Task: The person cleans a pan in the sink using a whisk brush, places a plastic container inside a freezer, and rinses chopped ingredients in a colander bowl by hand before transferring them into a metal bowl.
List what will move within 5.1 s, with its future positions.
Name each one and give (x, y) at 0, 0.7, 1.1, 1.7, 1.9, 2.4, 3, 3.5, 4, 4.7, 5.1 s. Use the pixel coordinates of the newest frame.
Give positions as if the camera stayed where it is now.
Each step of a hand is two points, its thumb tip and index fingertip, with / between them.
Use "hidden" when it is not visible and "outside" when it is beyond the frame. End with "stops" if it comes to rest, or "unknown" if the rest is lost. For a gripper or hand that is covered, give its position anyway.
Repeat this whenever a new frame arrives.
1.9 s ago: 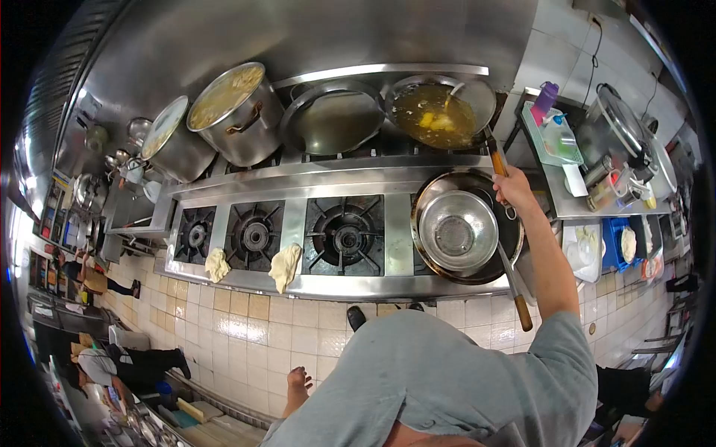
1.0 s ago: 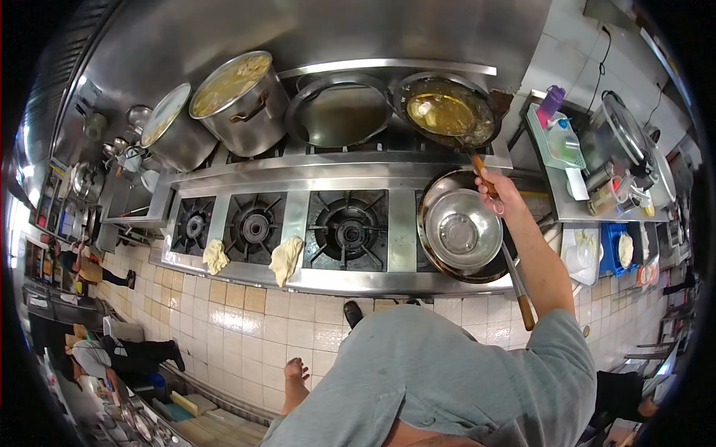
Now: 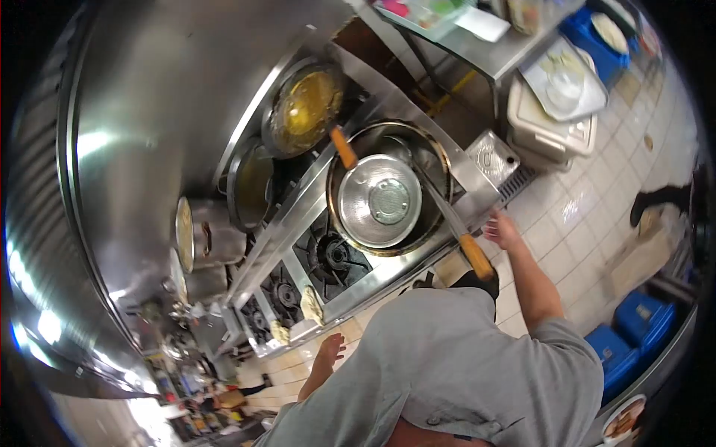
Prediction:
left hand: (342, 336)/(343, 331) (331, 339)/(329, 334) (369, 380)/(369, 378) (382, 399)/(385, 397) (365, 393)/(366, 389) (373, 403)/(370, 399) (327, 410)/(328, 407) (300, 401)/(303, 400) (287, 401)/(287, 400) (232, 371)/(233, 370) (205, 352)/(207, 351)
right hand: (495, 207)/(489, 213) (481, 244)/(481, 241) (512, 274)/(517, 277) (354, 333)/(354, 324) (356, 336)/(358, 328) (293, 366)/(298, 363) (265, 381)/(268, 378) (249, 361)/(252, 360) (225, 359)/(228, 359) (203, 310)/(202, 310) (221, 336)/(225, 334)

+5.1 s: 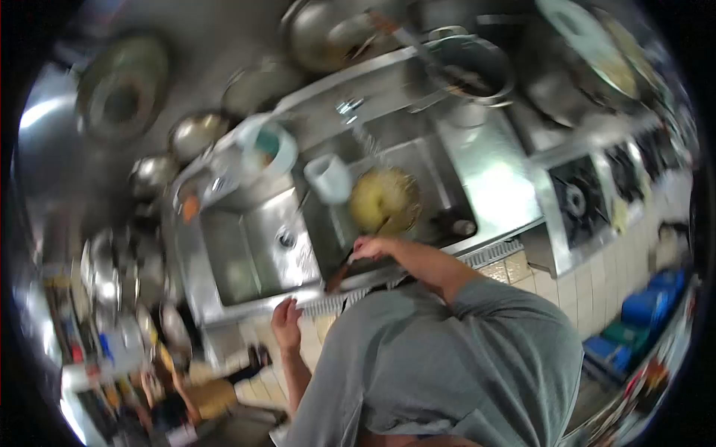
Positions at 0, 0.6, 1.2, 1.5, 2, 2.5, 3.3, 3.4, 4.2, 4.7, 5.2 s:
long steel ladle with wooden handle: (367, 239) (399, 228) (438, 195) (423, 193) (421, 188) (421, 188) (425, 188) (425, 187) (432, 187) (426, 189) (428, 196)
left hand: (293, 302)/(294, 297) (365, 184)/(371, 181) (371, 116)/(374, 118) (377, 124)/(386, 131) (377, 124)/(380, 129) (393, 143)/(382, 129) (395, 159)/(380, 134) (387, 149)/(376, 146) (401, 149)/(397, 146) (393, 146)/(391, 136) (393, 152)/(391, 152)
right hand: (353, 248)/(358, 244) (397, 244)/(394, 248) (466, 245)/(464, 233) (471, 245)/(465, 224) (467, 232)/(462, 209) (464, 226)/(458, 201) (452, 234)/(450, 211) (450, 230)/(453, 208) (466, 234)/(465, 210) (460, 238)/(458, 213) (462, 239)/(461, 216)

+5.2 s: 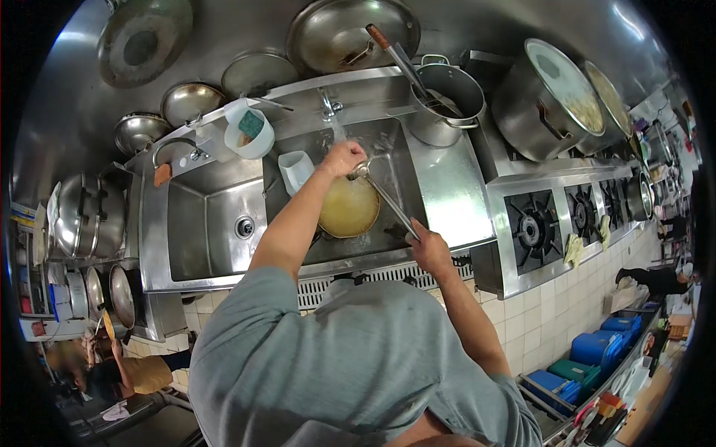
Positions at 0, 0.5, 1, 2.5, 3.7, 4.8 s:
long steel ladle with wooden handle: (387, 199) (384, 207) (398, 202) (409, 200) stops
left hand: (363, 153)/(361, 153) (356, 149)/(352, 150) (346, 155)/(344, 151) (361, 140)/(362, 147) (359, 146)/(359, 144) (350, 146)/(348, 146)
right hand: (413, 240)/(415, 218) (413, 245)/(413, 224) (427, 241)/(425, 219) (428, 256)/(431, 241) (429, 248)/(433, 233) (436, 252)/(439, 235)

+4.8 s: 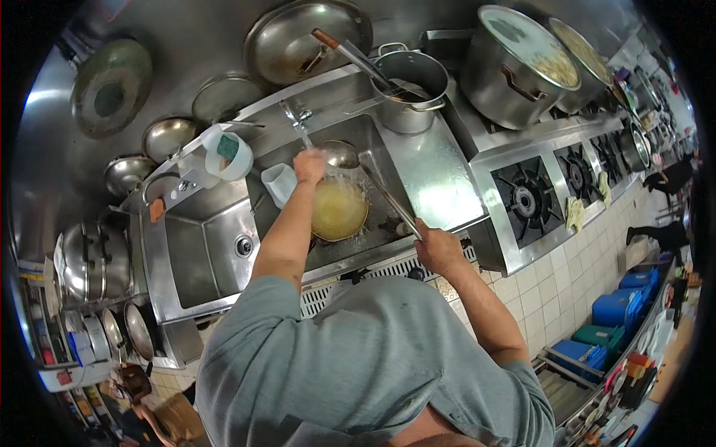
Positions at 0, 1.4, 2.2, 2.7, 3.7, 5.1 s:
long steel ladle with wooden handle: (383, 191) (378, 194) (372, 194) (379, 205) (365, 191) (417, 116)
left hand: (323, 150)/(321, 151) (329, 148)/(326, 147) (337, 167)/(339, 159) (320, 167)/(318, 169) (321, 157)/(327, 154) (327, 242)/(325, 246)
right hand: (420, 240)/(421, 222) (402, 230)/(402, 236) (398, 230)/(400, 233) (409, 242)/(406, 233) (403, 229)/(402, 218) (431, 153)/(429, 139)

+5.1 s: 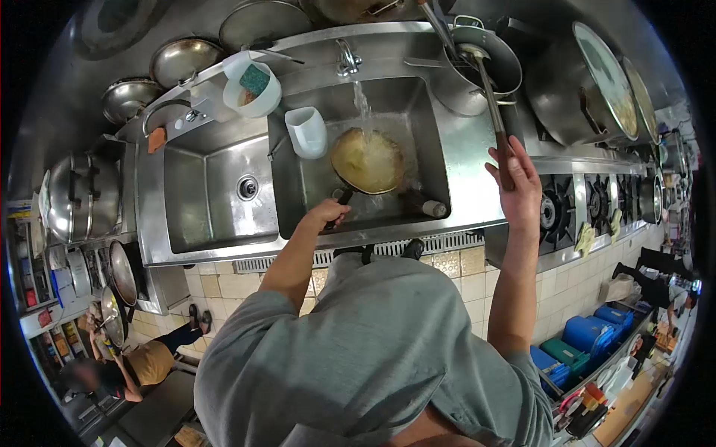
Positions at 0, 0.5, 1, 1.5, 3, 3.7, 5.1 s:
small frying pan with black handle: (367, 161) (344, 162) (339, 153) (341, 153) (353, 170) stops
bamboo whisk brush: (423, 203) (415, 200) (366, 167) (341, 188) (369, 161) (377, 173) (354, 164)
left hand: (349, 205)/(345, 209) (319, 212)/(312, 206) (315, 206)/(307, 202) (314, 206)/(307, 200) (322, 204)/(312, 207) stops
right hand: (511, 157)/(508, 139) (420, 203)/(423, 194) (383, 190)/(386, 172) (367, 203)/(358, 180) (371, 188)/(374, 173) (388, 199)/(385, 191) (357, 198)/(359, 180)

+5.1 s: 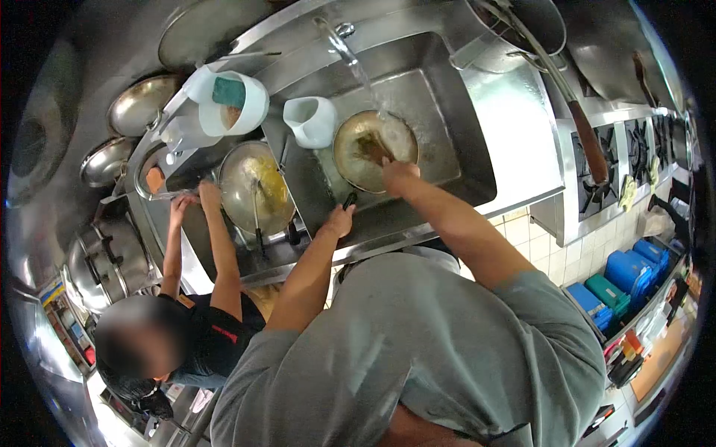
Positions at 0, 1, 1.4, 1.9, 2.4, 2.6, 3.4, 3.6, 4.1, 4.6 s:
small frying pan with black handle: (375, 151) (376, 150) (378, 148) (375, 149) (421, 141) (444, 135) (392, 140) (385, 148) (374, 159) (390, 158)
bamboo whisk brush: (377, 149) (391, 139) (377, 141) (373, 164) (468, 146) (472, 165) (470, 182) stops
left hand: (351, 201)/(339, 203) (353, 202)/(342, 206) (355, 199)/(343, 203) (351, 201)/(337, 201) (376, 145)/(385, 157) (390, 70)/(408, 81) (377, 194)/(378, 188) (378, 204)/(379, 199) (366, 213)/(368, 207) (366, 212)/(366, 210)
right hand: (390, 189)/(387, 165) (397, 180)/(397, 152) (375, 185)/(376, 161) (393, 187)/(384, 173) (463, 177)/(465, 156) (467, 189)/(465, 184) (362, 67)/(355, 68) (355, 24)/(354, 10) (411, 123)/(414, 129) (510, 281)/(510, 281)

